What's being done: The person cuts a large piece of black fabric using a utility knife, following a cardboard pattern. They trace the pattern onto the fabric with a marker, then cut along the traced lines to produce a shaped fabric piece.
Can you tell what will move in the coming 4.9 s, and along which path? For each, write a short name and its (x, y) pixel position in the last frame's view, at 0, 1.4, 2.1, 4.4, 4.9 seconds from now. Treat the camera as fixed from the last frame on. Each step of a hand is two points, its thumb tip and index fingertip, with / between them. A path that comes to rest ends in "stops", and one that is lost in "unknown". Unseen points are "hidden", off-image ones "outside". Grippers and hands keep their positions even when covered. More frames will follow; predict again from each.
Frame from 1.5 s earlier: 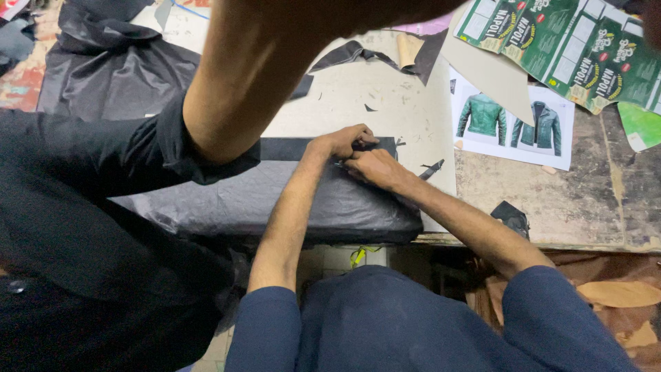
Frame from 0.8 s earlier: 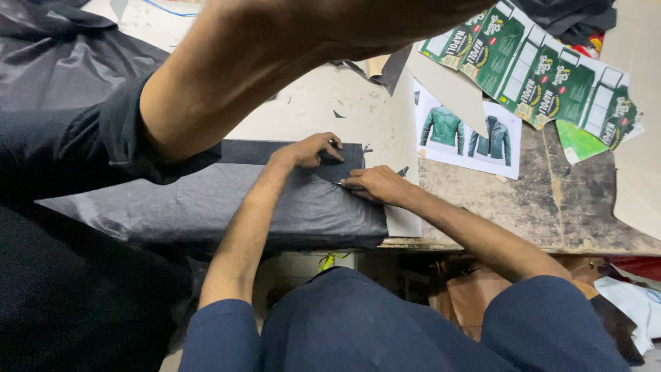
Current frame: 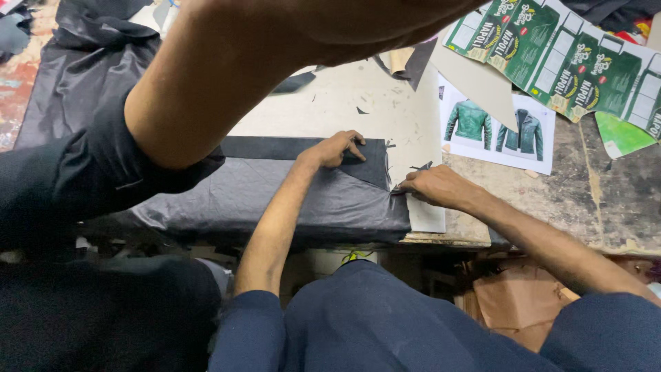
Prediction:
teal utility knife: (398, 190) (400, 171) hidden (368, 156) (382, 161)
left hand: (335, 157)/(364, 158) (334, 163)/(361, 162) (303, 142)/(293, 117) (102, 116)/(80, 73) (211, 138)/(170, 129)
right hand: (414, 191)/(402, 187) (404, 179)/(400, 168) (363, 159)/(365, 146) (361, 162)/(367, 149) (375, 170)/(382, 158)

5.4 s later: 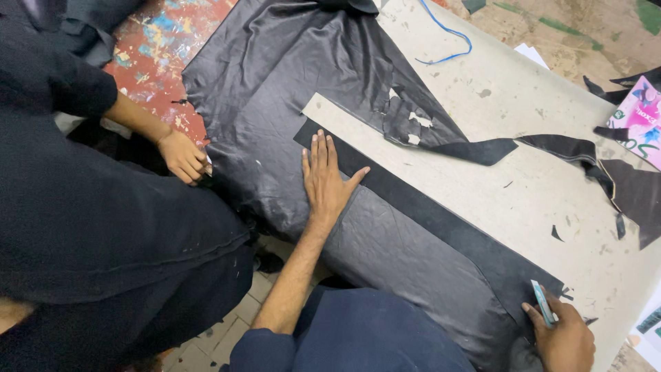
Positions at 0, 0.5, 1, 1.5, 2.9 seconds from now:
teal utility knife: (543, 303) (417, 162) (314, 101) (318, 85) (311, 152)
left hand: (368, 169)/(326, 137) (370, 168)/(328, 135) (369, 159)/(324, 129) (367, 155)/(320, 128) (287, 131)/(299, 126)
right hand: (525, 308)/(542, 296) (431, 175)/(414, 155) (314, 119)/(302, 118) (321, 107)/(305, 109) (333, 167)/(315, 152)

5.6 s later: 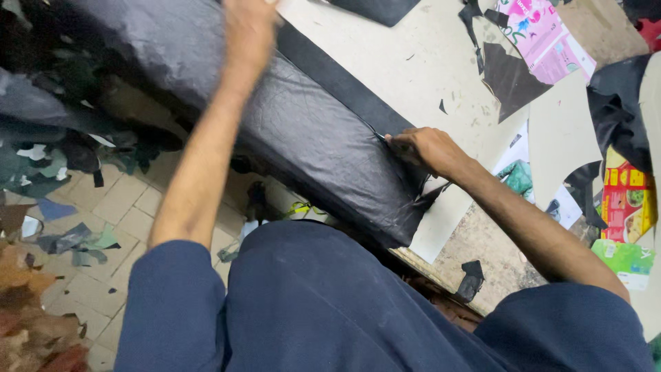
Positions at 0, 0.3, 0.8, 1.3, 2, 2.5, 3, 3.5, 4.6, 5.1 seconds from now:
teal utility knife: (393, 141) (385, 138) (411, 195) (421, 210) (420, 193) (456, 167) (482, 188) stops
long black leather strip: (325, 74) (325, 74) (325, 74) (325, 74) (325, 74) (325, 74) (350, 84) (342, 86) (340, 14) outside
right hand: (400, 152)/(388, 140) (397, 160)/(391, 144) (414, 210)/(409, 198) (439, 226)/(421, 214) (438, 193)/(427, 192) (479, 177)/(473, 169) (435, 170)/(454, 154) (432, 172)/(440, 166) (431, 33)/(444, 22) (364, 18)/outside

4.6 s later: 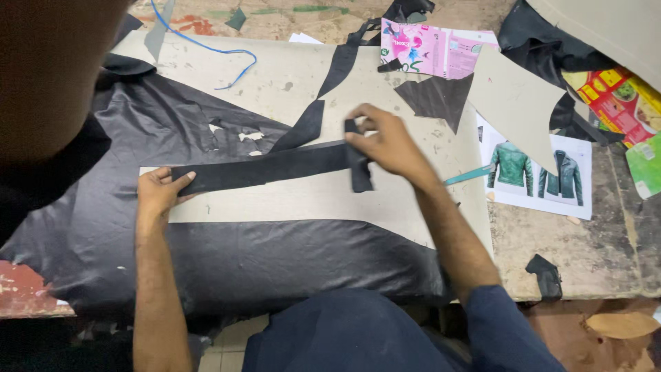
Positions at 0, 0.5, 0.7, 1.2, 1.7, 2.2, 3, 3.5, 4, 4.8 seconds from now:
large black leather hide: (253, 258) (253, 258) (253, 258) (253, 258) (253, 258) (253, 258) (253, 258) (249, 255) (217, 246) (224, 198)
long black leather strip: (279, 166) (244, 180) (272, 172) (458, 272) (538, 279) (636, 214) stops
left hand: (191, 176)/(189, 170) (204, 175)/(198, 172) (243, 163)/(237, 156) (493, 270)/(507, 256) (563, 228)/(559, 215) (554, 233)/(568, 210) (263, 255)/(241, 239) (116, 183)/(62, 176) (65, 164)/(57, 167) (91, 123)/(75, 100)
right hand: (350, 142)/(352, 126) (301, 175)/(294, 151) (371, 218)/(365, 193) (477, 299)/(474, 279) (573, 339)/(569, 324) (629, 285)/(653, 272) (465, 260)/(485, 234) (478, 254)/(487, 257) (501, 210)/(511, 207) (440, 153)/(463, 143)

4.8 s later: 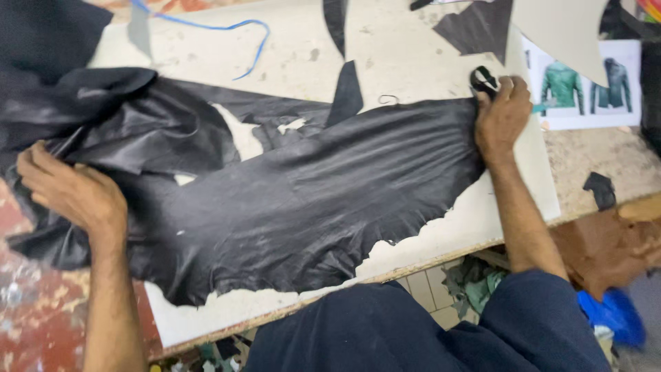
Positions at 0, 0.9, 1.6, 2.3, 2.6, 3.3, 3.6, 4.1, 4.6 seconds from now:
large black leather hide: (274, 212) (274, 216) (303, 229) (281, 257) stops
right hand: (475, 95)/(501, 79) (407, 145)/(442, 109) (324, 240)/(309, 202) (446, 146)/(458, 114) (486, 157)/(484, 131) outside outside outside outside

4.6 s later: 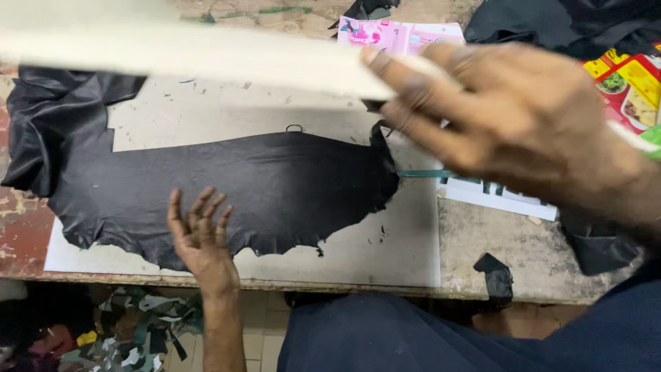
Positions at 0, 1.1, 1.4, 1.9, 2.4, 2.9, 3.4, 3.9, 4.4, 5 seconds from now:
cardboard pattern with green printed side: (268, 60) (188, 236) (213, 235) (283, 229) (416, 137) (239, 152) (261, 151) (262, 148) (246, 166) (245, 199)
left hand: (213, 214)/(174, 192) (76, 238)/(74, 234) (88, 235)/(86, 228) (145, 254)/(150, 248) (222, 282)/(233, 267) (106, 240)/(144, 225) (159, 238)/(164, 223) (143, 230)/(153, 211) (108, 197)/(101, 188) (88, 205)/(55, 191)
right hand: (419, 105)/(400, 86) (312, 239)/(328, 221) (353, 237)/(374, 224) (345, 233)/(361, 212) (415, 175)/(415, 154) (253, 206)/(221, 202) (253, 250)/(254, 231) (331, 203)/(319, 193) (331, 177)/(347, 158) (330, 225)/(352, 209)

